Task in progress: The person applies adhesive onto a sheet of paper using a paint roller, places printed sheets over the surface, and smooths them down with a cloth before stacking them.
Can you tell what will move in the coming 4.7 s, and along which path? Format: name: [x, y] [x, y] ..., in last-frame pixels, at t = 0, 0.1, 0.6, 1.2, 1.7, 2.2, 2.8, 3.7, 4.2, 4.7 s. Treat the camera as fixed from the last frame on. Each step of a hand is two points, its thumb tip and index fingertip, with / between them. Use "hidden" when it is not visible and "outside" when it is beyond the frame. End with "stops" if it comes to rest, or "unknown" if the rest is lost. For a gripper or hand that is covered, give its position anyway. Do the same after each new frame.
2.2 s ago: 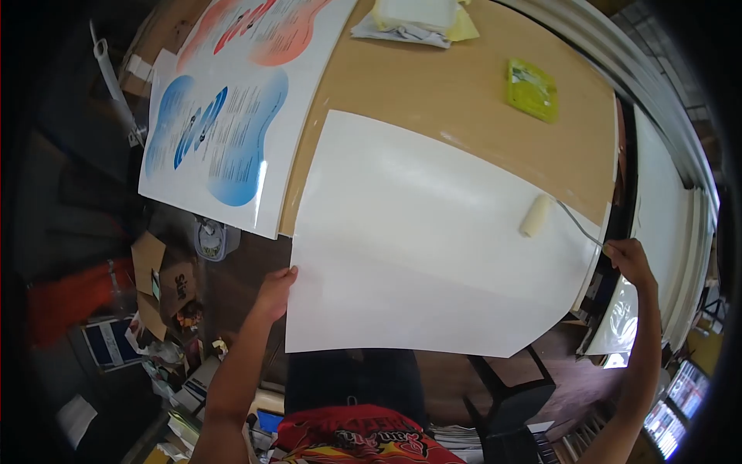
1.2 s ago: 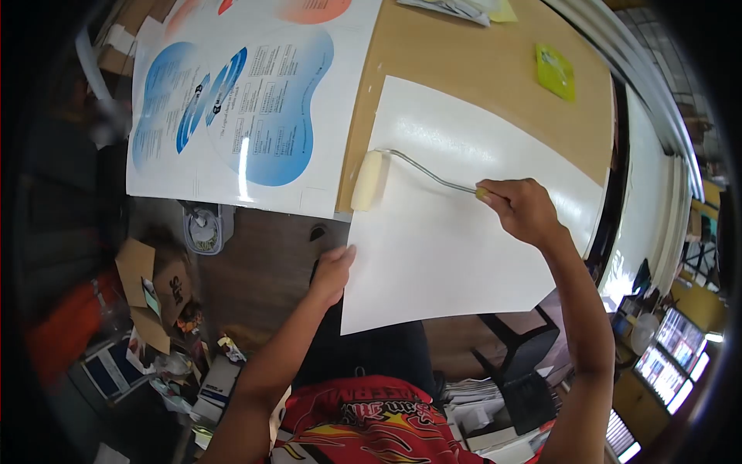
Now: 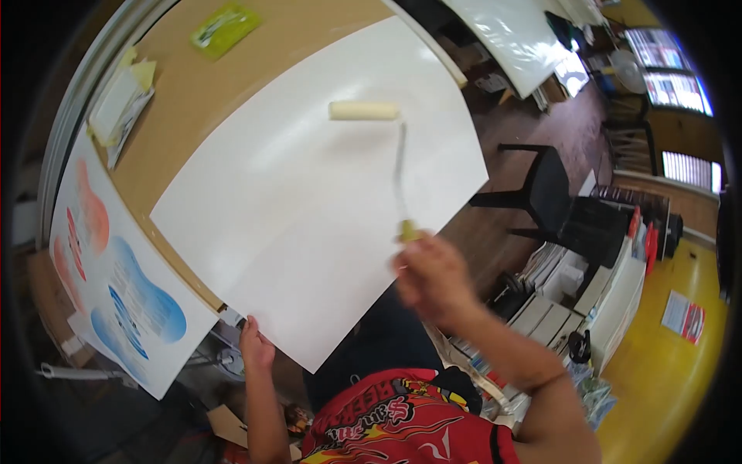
small paint roller: [400, 162] [388, 188] [427, 113] [473, 85] [367, 5] [105, 114] [103, 116] [138, 73] [216, 23] [244, 30]
large white sheet with red and blue print on one side: [325, 191] [327, 193] [333, 188] [332, 177] [313, 184] [294, 194] [288, 193] [296, 187] [305, 184] [311, 181]
right hand: [405, 246]/[398, 244] [359, 249]/[356, 258] [393, 118]/[390, 124] [500, 120]/[503, 142] [408, 64]/[398, 51] [110, 130]/[114, 134] [113, 127]/[116, 135] [153, 89]/[160, 101] [232, 48]/[232, 60] [277, 34]/[283, 19]

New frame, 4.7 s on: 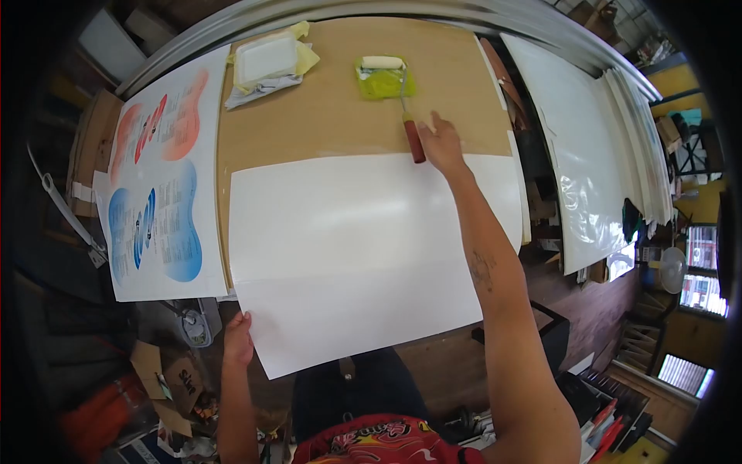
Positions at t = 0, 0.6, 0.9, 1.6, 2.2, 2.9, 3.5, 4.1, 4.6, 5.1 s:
large white sheet with red and blue print on one side: [371, 249] [409, 301] outside [608, 225] [595, 210] [605, 179] [547, 163] [571, 148] [553, 155] [550, 160]
green, navy and maroon cloth: [632, 218] [632, 218] [632, 218] [632, 218] [632, 218] [632, 218] [631, 217] [582, 176] [561, 80] [543, 67]
left hand: [248, 311]/[257, 307] [227, 338]/[230, 319] [159, 436]/[137, 400] [554, 115]/[536, 88] [547, 257]/[538, 240] [539, 217]/[536, 201] [534, 195]/[526, 200] [599, 220]/[592, 198] stops
right hand: [424, 121]/[434, 110] [527, 293]/[523, 285] [629, 405]/[638, 384] [604, 293]/[607, 289] [625, 291]/[617, 266] [647, 224]/[640, 208] [617, 217]/[629, 213] [582, 188]/[579, 182] [562, 90]/[561, 88] [537, 70]/[537, 71]

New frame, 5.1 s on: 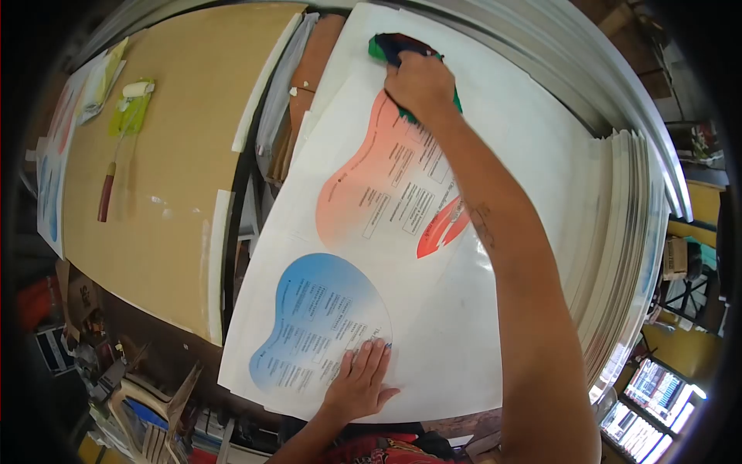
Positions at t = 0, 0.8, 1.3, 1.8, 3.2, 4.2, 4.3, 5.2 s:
large white sheet with red and blue print on one side: [359, 249] [359, 246] [359, 248] [359, 251] [333, 453] [504, 248] [499, 246] [395, 260]
green, navy and maroon cloth: [412, 64] [478, 105] [347, 142] [444, 138] outside [548, 282] [546, 284] [452, 223]
right hand: [394, 69]/[403, 72] [459, 113]/[469, 115] [333, 160]/[339, 163] [429, 153]/[436, 144] outside [569, 278]/[560, 278] [563, 282]/[555, 282] [442, 236]/[444, 225]

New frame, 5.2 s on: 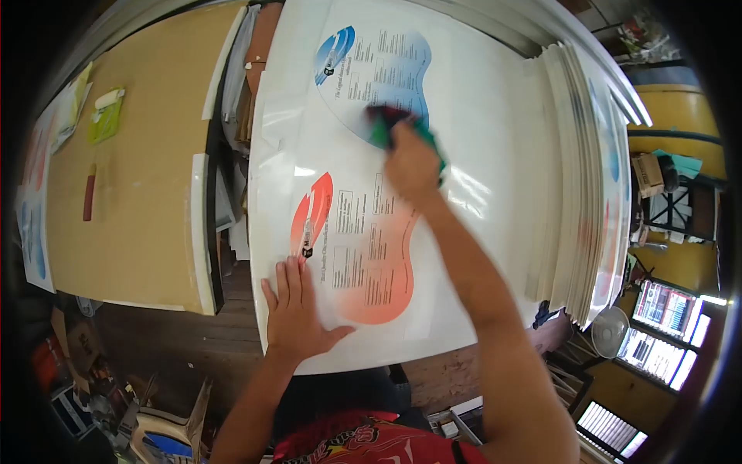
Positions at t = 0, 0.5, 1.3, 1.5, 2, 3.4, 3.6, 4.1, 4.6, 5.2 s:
large white sheet with red and blue print on one side: [359, 174] [363, 138] [364, 166] [366, 164] [365, 168] [376, 180] [383, 183] [445, 352] [382, 212] [377, 194]
green, navy and maroon cloth: [403, 135] [334, 159] [397, 16] [387, 42] [351, 63] [397, 369] [447, 401] [510, 397] [380, 265] [398, 83]
left hand: [348, 330]/[298, 264] [364, 270]/[316, 218] [363, 279]/[312, 228] [363, 282]/[313, 230] [364, 273]/[317, 229] [335, 253]/[290, 227] [317, 229]/[289, 214] [497, 377]/[493, 345] [366, 326]/[332, 279] [368, 322]/[330, 276]
right hand: [397, 146]/[397, 136] [327, 184]/[323, 172] [378, 10]/[385, 6] [375, 45]/[380, 42] [342, 101]/[336, 78] [408, 378]/[395, 369] [462, 408]/[466, 399] [517, 402]/[516, 390] [361, 298]/[348, 259] [375, 93]/[382, 64]

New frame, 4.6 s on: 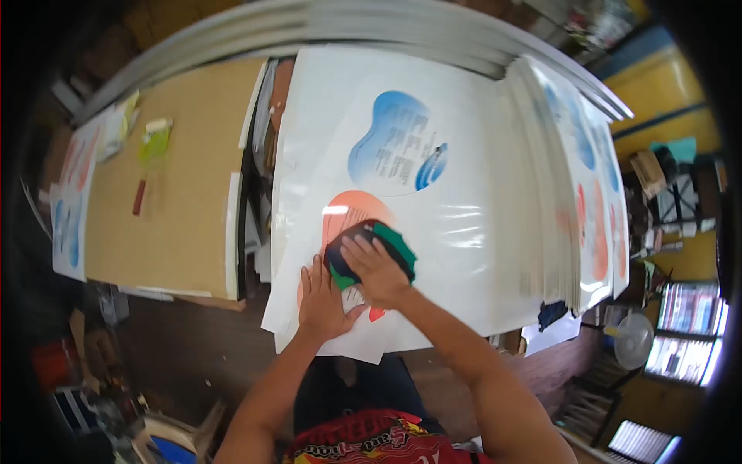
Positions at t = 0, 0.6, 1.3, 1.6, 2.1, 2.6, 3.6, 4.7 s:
large white sheet with red and blue print on one side: [371, 211] [371, 203] [380, 203] [384, 190] [381, 205] [381, 203] [381, 206] [316, 224]
green, navy and maroon cloth: [371, 253] [382, 117] [456, 117] [381, 208] [398, 122] [372, 256] [458, 181] [351, 187]
left hand: [362, 306]/[333, 264] [363, 304]/[333, 263] [362, 302]/[331, 260] [362, 303]/[332, 262] [361, 304]/[331, 265] [365, 302]/[330, 259] [300, 257]/[291, 251] [339, 253]/[304, 204]
right hand: [357, 282]/[345, 246] [366, 127]/[369, 104] [437, 119]/[445, 101] [362, 245]/[359, 208] [383, 134]/[386, 109] [352, 293]/[344, 256] [466, 191]/[476, 185] [335, 202]/[344, 182]

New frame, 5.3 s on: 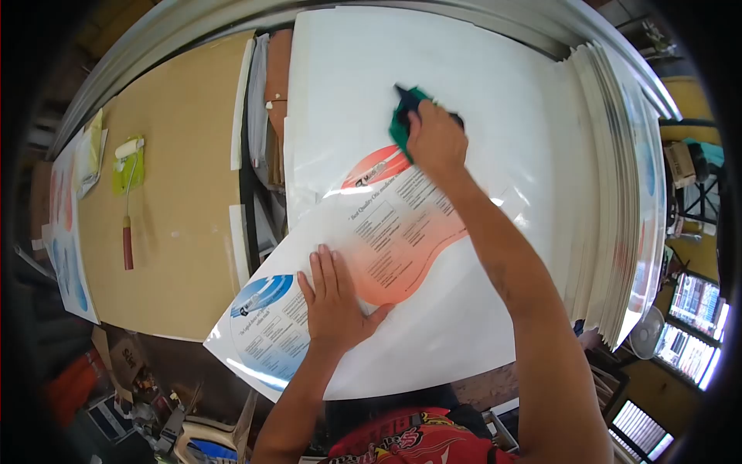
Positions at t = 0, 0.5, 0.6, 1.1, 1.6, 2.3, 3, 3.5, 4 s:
large white sheet with red and blue print on one side: [354, 255] [345, 275] [348, 267] [423, 370] [419, 307] [423, 271] [427, 267] [425, 286] [506, 436]
green, navy and maroon cloth: [420, 122] [480, 156] [507, 230] [569, 386] [440, 285] [518, 178] [496, 115] [552, 236] [572, 356]
left hand: [387, 303]/[332, 252] [322, 291]/[289, 259] [287, 282]/[255, 262] [319, 392]/[301, 363] [404, 336]/[383, 288] [403, 332]/[377, 279] [404, 336]/[377, 285] [376, 326]/[343, 298] [430, 462]/outside
right hand: [414, 114]/[421, 110] [515, 136]/[493, 126] [542, 216]/[520, 194] [586, 393]/[590, 368] [411, 311]/[426, 290] [502, 178]/[505, 191] [475, 112]/[482, 118] [552, 223]/[551, 229] [560, 397]/[557, 380]

